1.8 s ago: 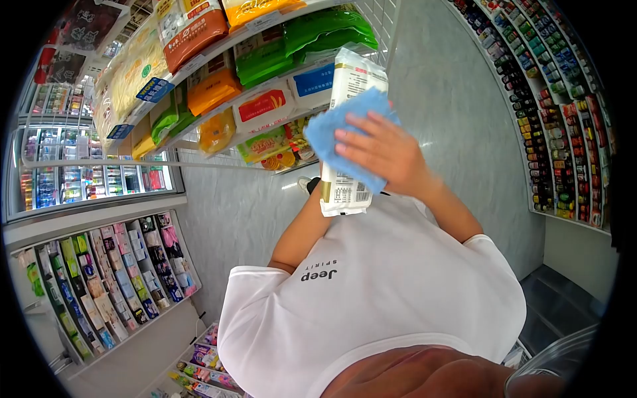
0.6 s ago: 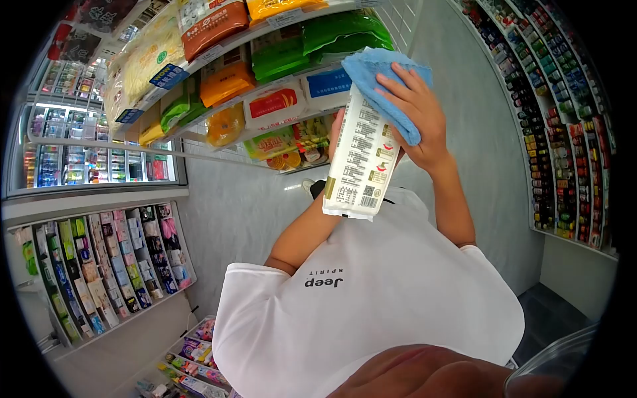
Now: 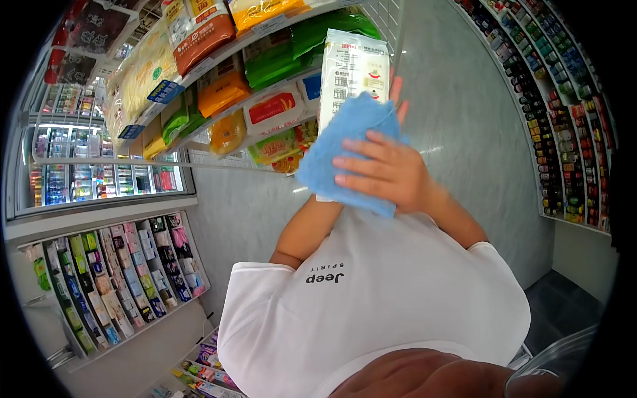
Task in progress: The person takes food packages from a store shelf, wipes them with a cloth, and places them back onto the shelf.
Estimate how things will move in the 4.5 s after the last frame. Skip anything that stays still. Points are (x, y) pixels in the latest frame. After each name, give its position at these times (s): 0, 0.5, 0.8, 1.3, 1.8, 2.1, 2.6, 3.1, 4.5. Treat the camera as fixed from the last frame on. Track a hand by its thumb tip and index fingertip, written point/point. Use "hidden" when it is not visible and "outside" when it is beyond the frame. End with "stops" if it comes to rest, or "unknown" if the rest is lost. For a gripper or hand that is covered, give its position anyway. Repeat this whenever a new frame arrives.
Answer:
blue cleaning cloth: (350, 154) (355, 135) (398, 146) (418, 136) (400, 147) (379, 89) (369, 64) (373, 60) (392, 163)
narrow white and blue noodle pack: (351, 107) (355, 114) (338, 103) (342, 75) (381, 43) outside outside outside outside
left hand: (342, 93)/(376, 72) (333, 108)/(372, 90) (305, 86)/(356, 63) (325, 62)/(319, 42) (378, 42)/(334, 2) outside outside (366, 17)/outside outside
right hand: (364, 187)/(345, 172) (367, 179)/(344, 158) (426, 169)/(411, 140) (446, 145)/(431, 127) (412, 117)/(416, 89) (404, 37)/(392, 23) (391, 18)/(378, 7) (386, 16)/(374, 8) (403, 150)/(399, 138)

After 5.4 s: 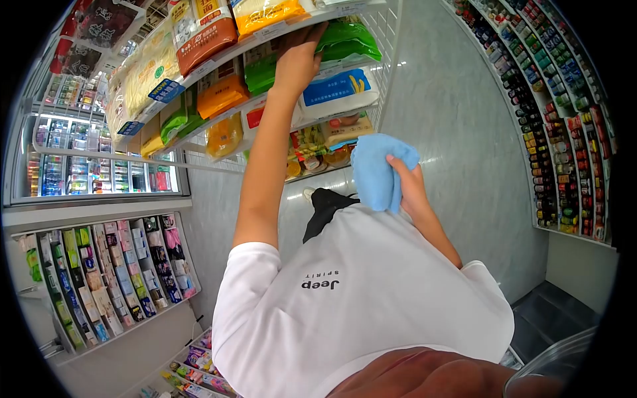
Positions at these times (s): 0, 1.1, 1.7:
blue cleaning cloth: (380, 170) (382, 110) (380, 131)
large green and white noodle pack: (343, 38) (348, 46) (344, 65)
left hand: (318, 49)/(327, 22) (335, 76)/(348, 56) (331, 109)/(321, 82)
right hand: (391, 156)/(386, 149) (401, 85)/(382, 86) (400, 88)/(382, 84)

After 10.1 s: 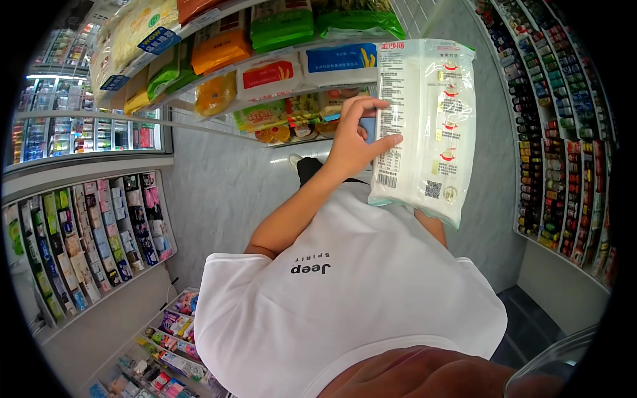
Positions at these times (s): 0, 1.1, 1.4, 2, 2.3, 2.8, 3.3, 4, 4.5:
blue cleaning cloth: hidden hidden hidden hidden (398, 203) (398, 204) (391, 208) (396, 206) (472, 138)
large green and white noodle pack: (423, 129) hidden hidden hidden (359, 113) (355, 112) (351, 119) (357, 117) (352, 121)

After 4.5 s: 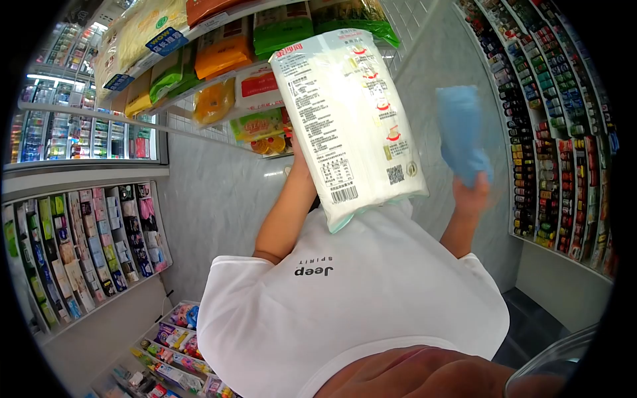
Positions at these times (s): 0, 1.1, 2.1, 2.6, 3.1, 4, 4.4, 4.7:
blue cleaning cloth: (463, 134) (355, 139) (365, 115) (333, 195) (456, 133) (401, 150) (397, 151) (359, 189)
large green and white noodle pack: (348, 124) (362, 121) (369, 133) (366, 114) (353, 115) (350, 123) (359, 125) (367, 124)
left hand: (299, 108)/(331, 96) (324, 98)/(355, 87) (327, 101)/(362, 94) (311, 95)/(343, 85) (307, 95)/(338, 87) (319, 91)/(351, 87) (334, 101)/(347, 88) (346, 121)/(352, 91)
right hand: (480, 174)/(464, 143) (365, 186)/(337, 166) (393, 139)/(376, 107) (358, 220)/(341, 207) (482, 142)/(475, 130) (390, 151)/(379, 104) (394, 148)/(372, 114) (379, 154)/(352, 132)

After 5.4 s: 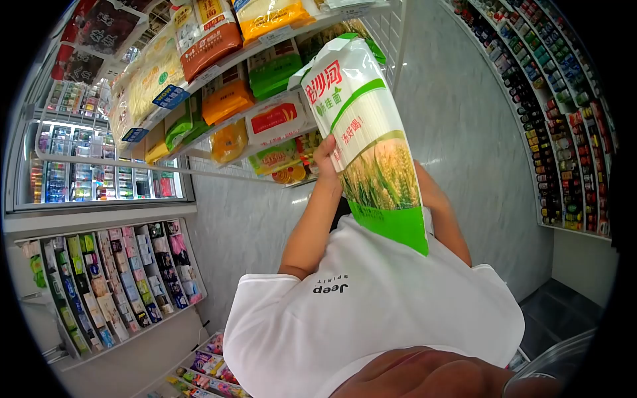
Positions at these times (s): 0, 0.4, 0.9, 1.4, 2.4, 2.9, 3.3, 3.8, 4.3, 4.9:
blue cleaning cloth: (417, 201) (447, 196) (424, 148) (408, 120) (375, 98) (371, 78) (369, 72) (381, 148) (353, 168) (319, 176)
large green and white noodle pack: (366, 141) (377, 124) (362, 83) (349, 62) (338, 48) (333, 42) (329, 40) (328, 49) stops
left hand: (327, 137)/(351, 116) (349, 104)/(360, 100) (332, 62)/(339, 63) (325, 88)/(345, 84) (322, 70)/(334, 71) (321, 66)/(332, 64) (319, 60)/(333, 58) (318, 120)/(320, 112) (353, 168)/(348, 154) (302, 173)/(304, 169)
right hand: (387, 169)/(376, 157) (443, 170)/(418, 145) (424, 104)/(399, 110) (405, 76)/(387, 78) (377, 62)/(363, 64) (372, 42)/(357, 48) (368, 38)/(354, 43) (378, 116)/(368, 126) (346, 154)/(346, 150) (332, 167)/(334, 164)

